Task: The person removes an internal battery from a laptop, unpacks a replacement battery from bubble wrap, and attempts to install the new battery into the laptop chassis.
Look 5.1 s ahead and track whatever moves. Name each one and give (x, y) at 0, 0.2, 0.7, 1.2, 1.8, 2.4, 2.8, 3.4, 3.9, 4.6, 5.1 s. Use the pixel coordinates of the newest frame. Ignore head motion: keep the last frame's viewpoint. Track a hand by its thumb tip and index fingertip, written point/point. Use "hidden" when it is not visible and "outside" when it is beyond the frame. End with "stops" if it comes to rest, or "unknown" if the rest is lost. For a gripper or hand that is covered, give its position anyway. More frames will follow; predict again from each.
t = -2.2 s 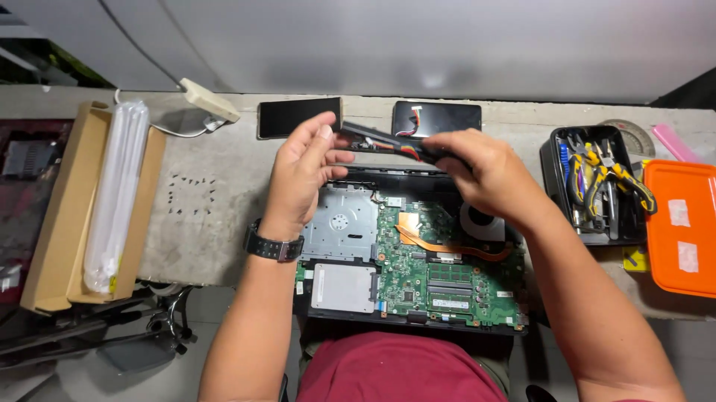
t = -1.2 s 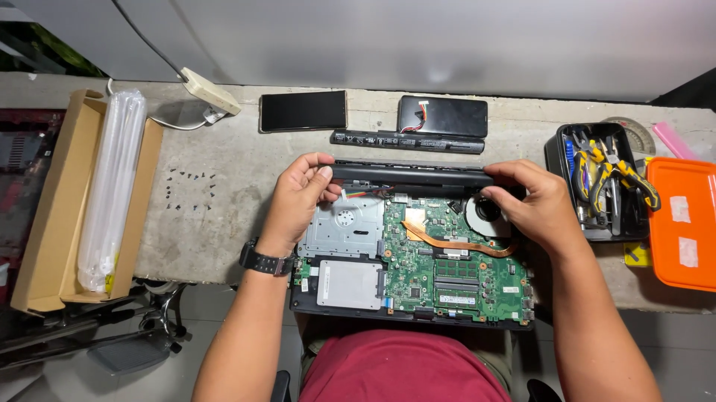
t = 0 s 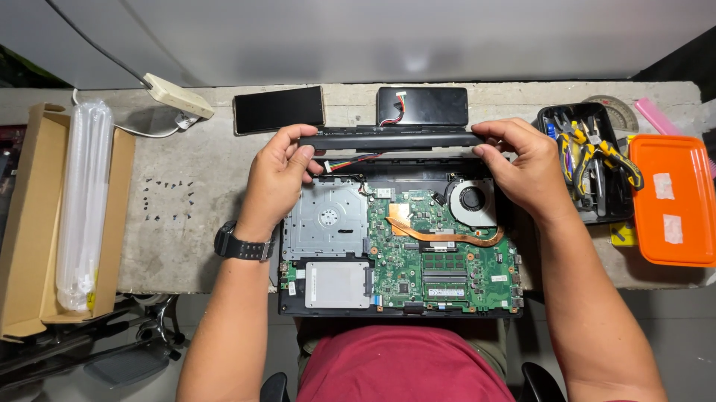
black laptop battery with red wires: (392, 141) (395, 139) (393, 164) (394, 170) (396, 171) (397, 169) (401, 168) (393, 167) (398, 166) stops
left hand: (306, 149)/(311, 131) (305, 148)/(312, 132) (317, 171)/(320, 155) (322, 179)/(326, 162) (318, 177)/(321, 163) (321, 170)/(325, 158) (324, 172)/(328, 162) (324, 170)/(330, 164) (320, 170)/(339, 166) (337, 170)/(345, 164) (341, 168)/(353, 161)
right hand: (478, 146)/(476, 128) (482, 142)/(478, 125) (475, 169)/(468, 158) (474, 176)/(469, 163) (472, 176)/(467, 162) (477, 172)/(469, 162) (479, 173)/(472, 162) (458, 174)/(455, 158) (461, 174)/(456, 158) (466, 172)/(459, 163) (438, 180)/(436, 163)

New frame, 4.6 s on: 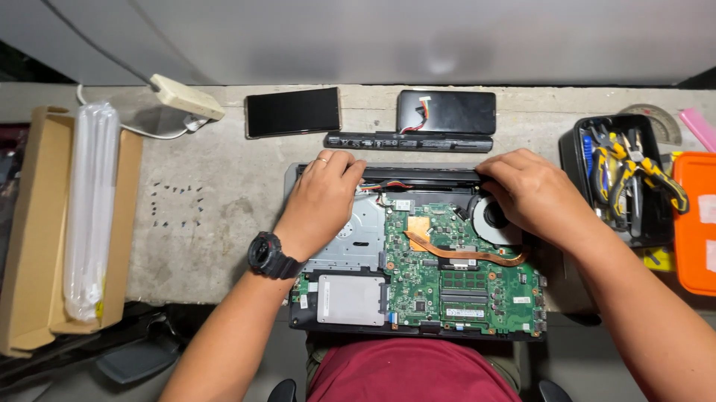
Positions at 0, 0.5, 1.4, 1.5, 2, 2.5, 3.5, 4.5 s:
black laptop battery with red wires: (414, 175) (418, 175) (411, 176) (411, 176) (398, 172) (390, 174) (426, 177) (424, 175)
right hand: (489, 182)/(481, 171) (458, 189)/(456, 171) (445, 190)/(446, 175) (444, 190)/(443, 173) (409, 186)/(406, 167) (413, 186)/(402, 168) (502, 164)/(494, 154) (496, 183)/(500, 179)

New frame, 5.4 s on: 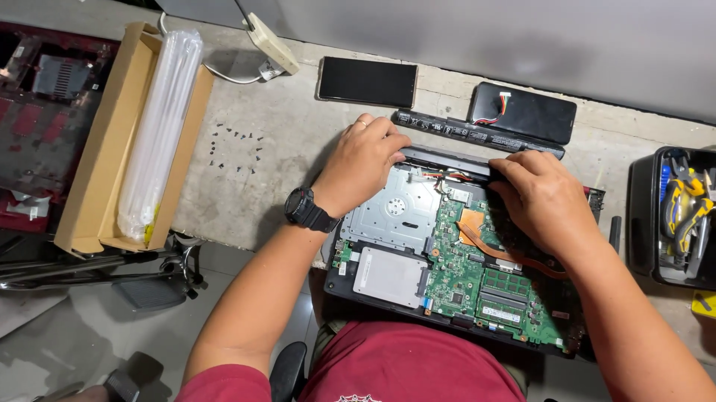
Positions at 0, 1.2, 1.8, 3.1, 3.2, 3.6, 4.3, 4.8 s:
black laptop battery with red wires: (461, 165) (464, 165) (466, 164) (470, 200) stops
laptop with exposed motherboard: (459, 248) (459, 248) (463, 248) (460, 264) stops
left hand: (398, 151)/(405, 146) (409, 154)/(405, 140) (406, 163)/(401, 138) (400, 197)/(410, 177) (400, 195)/(409, 178) (403, 201)/(410, 176) (397, 193)/(409, 186) (403, 192)/(411, 172)
right hand: (495, 185)/(494, 161) (495, 184)/(492, 162) (509, 192)/(508, 157) (523, 229)/(526, 209) (525, 230)/(527, 210) (526, 228)/(525, 199) (523, 225)/(524, 209) (535, 224)/(523, 199)

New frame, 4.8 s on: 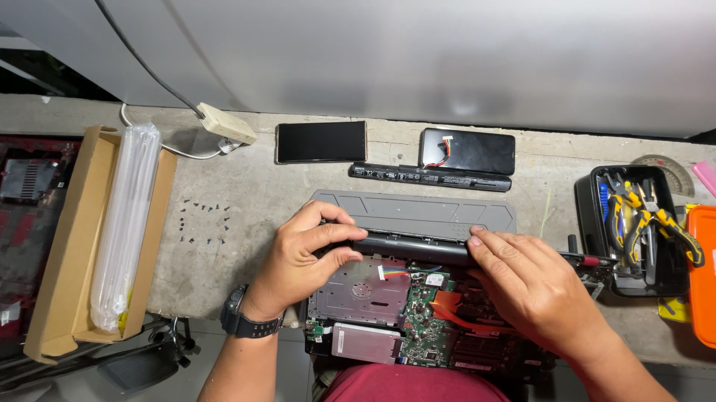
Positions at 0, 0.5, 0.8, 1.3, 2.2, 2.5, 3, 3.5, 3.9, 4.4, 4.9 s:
black laptop battery with red wires: (423, 249) (426, 247) (426, 247) (423, 245) (440, 245) (441, 245) (440, 244) (435, 239) (428, 231) stops
black laptop battery with white label: (431, 178) (431, 178) (431, 178) (431, 178) (429, 177) (432, 187) (447, 183) (455, 204) (430, 251) (428, 254) (432, 250)
left hand: (361, 251)/(363, 234) (359, 250)/(353, 212) (364, 248)/(359, 226) (365, 249)/(361, 230) (366, 243)/(367, 228) (366, 242)/(367, 229) (366, 243)/(367, 227) (367, 238)/(368, 221) (365, 237)/(367, 221) (359, 242)/(369, 222) (359, 242)/(362, 225)
right hand: (487, 266)/(472, 244) (484, 266)/(472, 243) (480, 262)/(470, 243) (471, 260)/(468, 243) (450, 197)/(450, 176) (447, 199)/(447, 178) (465, 196)/(464, 177) (508, 227)/(484, 208) (489, 258)/(479, 244) (479, 263)/(478, 249) (489, 268)/(493, 250)

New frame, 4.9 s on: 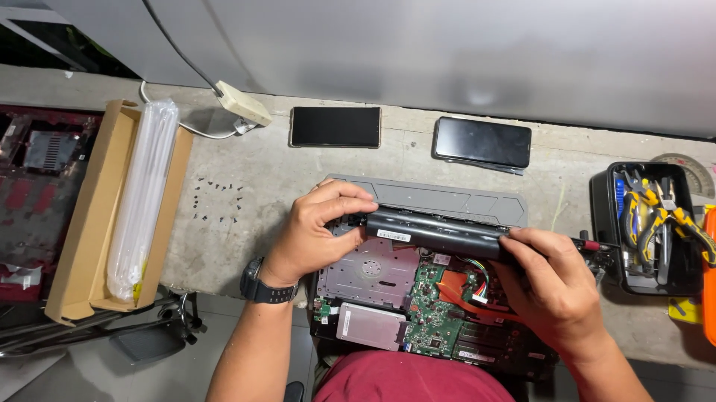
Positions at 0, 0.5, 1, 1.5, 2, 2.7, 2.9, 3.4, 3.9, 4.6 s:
right hand: (500, 257)/(506, 239) (506, 258)/(511, 244) (506, 258)/(507, 243) (504, 252)/(506, 239) (500, 256)/(514, 239) (498, 260)/(533, 243) (504, 256)/(530, 241) (512, 261)/(528, 243) stops

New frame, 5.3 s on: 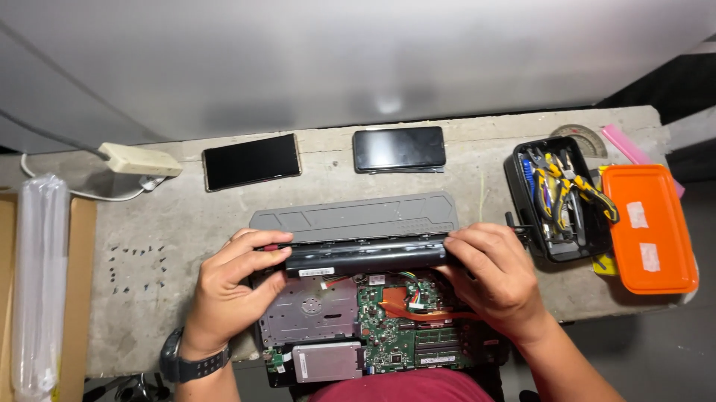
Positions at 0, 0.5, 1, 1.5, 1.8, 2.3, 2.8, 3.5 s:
black laptop battery with red wires: (369, 245) (370, 240) (386, 241) (389, 240) (371, 242) (371, 249) (365, 230) (366, 229)
black laptop battery with white label: (375, 259) (378, 254) (393, 254) (393, 254) (375, 256) (419, 198) (399, 192) (385, 199)
left hand: (286, 269)/(290, 255) (293, 271)/(286, 251) (291, 272)/(284, 252) (296, 271)/(288, 251) (298, 268)/(292, 252) (291, 257)/(292, 246) (297, 237)/(298, 226) (303, 236)/(306, 227)
right hand: (440, 263)/(448, 242) (449, 260)/(462, 228) (443, 262)/(526, 213) (446, 259)/(512, 215) (454, 256)/(444, 238) (482, 228)/(481, 206) (452, 217)/(451, 198) (438, 220)/(437, 202)

